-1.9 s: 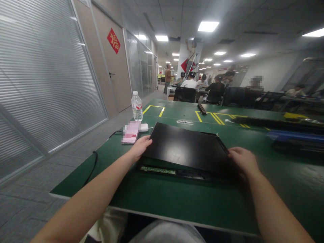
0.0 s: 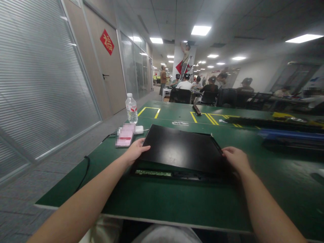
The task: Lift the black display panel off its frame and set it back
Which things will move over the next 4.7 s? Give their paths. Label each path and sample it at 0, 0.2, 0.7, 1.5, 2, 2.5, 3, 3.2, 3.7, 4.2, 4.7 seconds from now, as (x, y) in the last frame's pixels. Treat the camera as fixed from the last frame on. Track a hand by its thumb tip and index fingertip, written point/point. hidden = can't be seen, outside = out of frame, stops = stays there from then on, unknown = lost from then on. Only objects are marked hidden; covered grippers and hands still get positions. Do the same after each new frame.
left hand: (153, 148)/(150, 139) (153, 148)/(150, 139) (152, 148)/(149, 140) (152, 148)/(149, 140) (149, 143)/(149, 138) (149, 144)/(149, 138) (147, 149)/(148, 144) (147, 150)/(148, 146) (142, 150)/(146, 149) stops

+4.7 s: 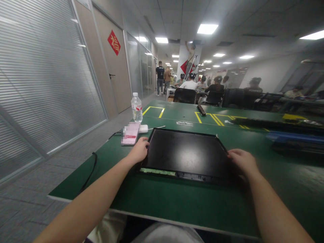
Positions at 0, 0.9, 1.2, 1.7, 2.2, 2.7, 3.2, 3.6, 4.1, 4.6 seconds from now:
left hand: (149, 148)/(151, 149) (152, 166)/(160, 152) (150, 168)/(161, 153) (151, 166)/(162, 154) (155, 157)/(158, 148) (145, 149)/(151, 147) (146, 149)/(152, 147) (147, 147)/(152, 145) (145, 148)/(153, 140) (148, 142)/(149, 135)
right hand: (230, 154)/(228, 154) (230, 154)/(227, 154) (230, 154)/(227, 154) (230, 154)/(228, 154) (230, 153)/(228, 154) (230, 158)/(225, 155) (231, 161)/(224, 156) (230, 161)/(225, 156) (229, 159)/(225, 156) (228, 158)/(225, 155)

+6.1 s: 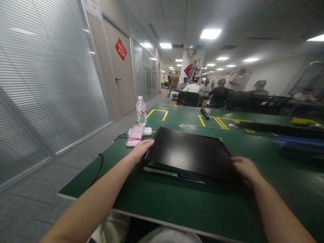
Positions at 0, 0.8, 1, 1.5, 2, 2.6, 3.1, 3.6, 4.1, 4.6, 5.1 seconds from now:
black display panel: (188, 151) (187, 152) (187, 152) (189, 147) (193, 143) (200, 146) (224, 142) (251, 145) (258, 151) (257, 152) (252, 151)
left hand: (157, 142)/(158, 141) (160, 147)/(158, 143) (159, 146)/(157, 141) (159, 143)/(158, 138) (154, 138)/(155, 134) (157, 141)/(158, 139) (157, 146)/(157, 140) (157, 152)/(160, 147) (158, 153)/(160, 149) stops
right hand: (235, 165)/(229, 160) (234, 164)/(228, 160) (233, 163)/(228, 160) (233, 155)/(231, 157) (244, 147)/(234, 146) (245, 151)/(245, 150) (259, 153)/(260, 152) (272, 156)/(279, 157) (269, 159)/(280, 160) (257, 163)/(263, 162) (257, 163)/(265, 161)

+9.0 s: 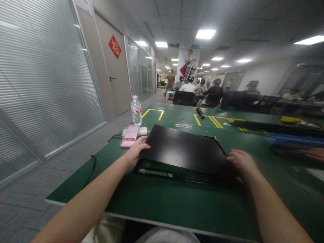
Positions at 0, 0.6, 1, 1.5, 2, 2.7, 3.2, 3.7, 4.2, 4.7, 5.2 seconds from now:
left hand: (151, 147)/(150, 138) (152, 149)/(151, 139) (152, 149)/(152, 139) (153, 149)/(152, 139) (153, 150)/(153, 140) (153, 145)/(153, 138) (151, 150)/(152, 148) stops

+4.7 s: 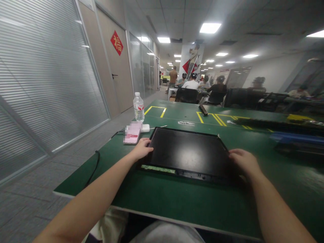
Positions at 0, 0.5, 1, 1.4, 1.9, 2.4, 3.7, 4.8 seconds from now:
left hand: (153, 149)/(153, 144) (154, 149)/(154, 145) (153, 149)/(154, 144) (153, 149)/(153, 144) (156, 156)/(158, 144) (152, 165)/(161, 149) (155, 151)/(157, 145) (148, 148)/(154, 143)

